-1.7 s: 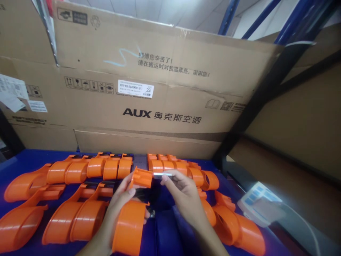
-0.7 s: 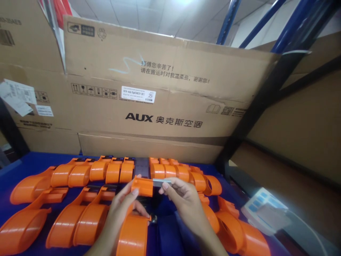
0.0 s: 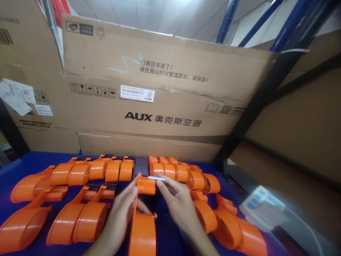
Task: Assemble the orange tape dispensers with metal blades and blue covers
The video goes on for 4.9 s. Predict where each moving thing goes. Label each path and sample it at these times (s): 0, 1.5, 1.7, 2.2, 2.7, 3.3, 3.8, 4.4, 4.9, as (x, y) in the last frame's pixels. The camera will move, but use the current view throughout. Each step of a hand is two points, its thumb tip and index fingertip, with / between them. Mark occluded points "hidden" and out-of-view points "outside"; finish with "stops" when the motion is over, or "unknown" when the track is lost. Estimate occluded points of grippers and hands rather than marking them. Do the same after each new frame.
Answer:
orange tape dispenser: (142, 224) hidden (128, 226) (143, 232) (141, 235) (136, 232) (135, 230) (138, 230) (139, 231)
metal blade: (156, 178) hidden (139, 174) hidden hidden hidden hidden hidden hidden
black plastic clip: hidden (151, 205) (159, 181) (151, 185) (149, 188) (143, 184) stops
small blue side cover: hidden hidden hidden hidden hidden hidden hidden (156, 183) (161, 188)
right hand: (157, 180)/(152, 177) (155, 207)/(153, 205) (161, 185)/(161, 182) (158, 189)/(153, 181) (158, 190)/(154, 177) (167, 194)/(171, 194) (169, 189)/(168, 187) (156, 185)/(155, 181) (161, 186)/(163, 187)

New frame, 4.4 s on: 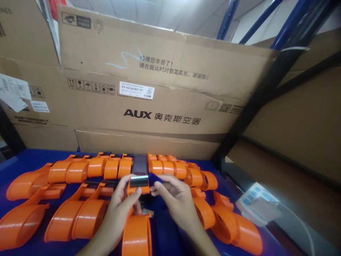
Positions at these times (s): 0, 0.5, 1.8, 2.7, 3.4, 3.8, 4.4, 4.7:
orange tape dispenser: (136, 226) (137, 227) (138, 226) (145, 233) (130, 226) (128, 227) (129, 226) (132, 227)
small blue side cover: (155, 180) (160, 185) (154, 194) (157, 197) (129, 178) (126, 179) (127, 179) (129, 180)
left hand: (142, 186)/(140, 179) (143, 186)/(140, 178) (140, 183)/(138, 170) (153, 208)/(153, 180) (130, 178)/(144, 180) (125, 177)/(139, 174) (127, 178)/(142, 177) (128, 180)/(146, 183)
right hand: (155, 182)/(154, 178) (160, 183)/(162, 184) (156, 193)/(157, 201) (159, 188)/(153, 179) (156, 197)/(153, 198) (145, 239)/(145, 217) (148, 223)/(149, 208) (152, 202)/(153, 200)

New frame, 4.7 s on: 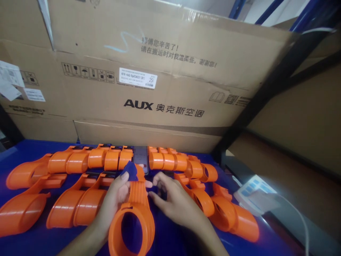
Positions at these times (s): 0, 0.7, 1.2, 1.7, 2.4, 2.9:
orange tape dispenser: (133, 216) (136, 220) (140, 218) (155, 202) (146, 188) (139, 182)
small blue side cover: (130, 171) (135, 177) (136, 177) (143, 187) (138, 198) hidden
translucent blue cover: (156, 197) (155, 180) (163, 177) (165, 183) (162, 187) (154, 193)
left hand: (129, 171)/(148, 174) (136, 176)/(148, 177) (137, 177)/(144, 171) (145, 187)/(139, 166) (143, 196)/(136, 164) (144, 188)/(134, 171)
right hand: (154, 192)/(154, 190) (159, 181)/(159, 175) (165, 176)/(165, 172) (159, 189)/(157, 173) (152, 200)/(157, 168) (149, 199)/(152, 178)

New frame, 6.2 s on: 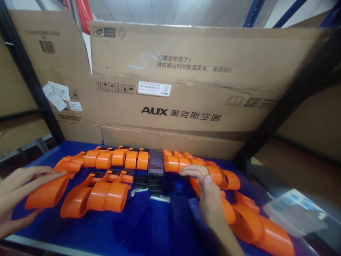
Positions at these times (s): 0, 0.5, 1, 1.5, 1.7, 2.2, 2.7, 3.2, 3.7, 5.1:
orange tape dispenser: hidden (127, 205) (178, 205) (138, 178) (136, 177) (136, 176) (142, 182) (155, 199) (154, 201) (159, 201)
metal blade: hidden hidden hidden hidden hidden hidden (166, 177) (176, 166) (180, 166) (174, 164)
right hand: (209, 174)/(182, 174) (185, 179)/(173, 171) (192, 166)/(185, 163) (161, 186)/(156, 187) (150, 193)/(148, 198) (151, 187)/(146, 193) (169, 172)/(168, 169) (181, 171)/(183, 170) (185, 168)/(188, 162) (184, 170)/(182, 164)

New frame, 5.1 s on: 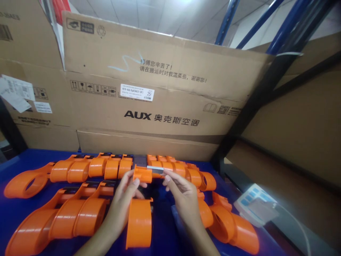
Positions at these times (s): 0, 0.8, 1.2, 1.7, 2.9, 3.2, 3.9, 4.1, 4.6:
orange tape dispenser: (139, 215) (141, 210) (142, 211) (145, 215) (143, 222) (137, 219) stops
metal blade: (156, 170) (142, 165) (143, 165) (147, 170) hidden hidden hidden hidden hidden
black plastic clip: hidden hidden hidden (163, 178) (147, 177) (140, 173) stops
left hand: (139, 176)/(140, 172) (137, 175)/(135, 167) (137, 176)/(135, 167) (144, 179)/(140, 168) (146, 187)/(143, 176) (142, 182)/(138, 176) stops
right hand: (166, 176)/(163, 170) (157, 182)/(158, 171) (151, 198)/(153, 187) (162, 177)/(165, 173) (163, 182)/(157, 179) (163, 184)/(157, 181) (157, 188)/(153, 183) (157, 187)/(155, 189) (160, 182)/(157, 186)

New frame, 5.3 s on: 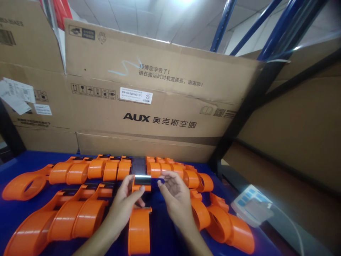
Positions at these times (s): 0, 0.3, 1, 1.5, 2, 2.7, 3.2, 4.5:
orange tape dispenser: (139, 223) (141, 223) (141, 223) (139, 222) (146, 230) (126, 215) (123, 211) (126, 233)
small blue side cover: (161, 181) (158, 183) (153, 188) (151, 187) (158, 196) (121, 171) (113, 168) (141, 188)
left hand: (146, 184)/(142, 177) (145, 185)/(141, 177) (145, 185)/(141, 178) (144, 182)/(140, 176) (155, 201)/(153, 179) (123, 165)/(139, 167) (112, 162)/(133, 163) (139, 177)/(151, 187)
right hand: (160, 179)/(163, 173) (158, 182)/(160, 180) (153, 189)/(153, 195) (154, 190)/(155, 193) (159, 185)/(154, 176) (152, 186)/(148, 188) (121, 226)/(117, 224) (156, 191)/(160, 199)

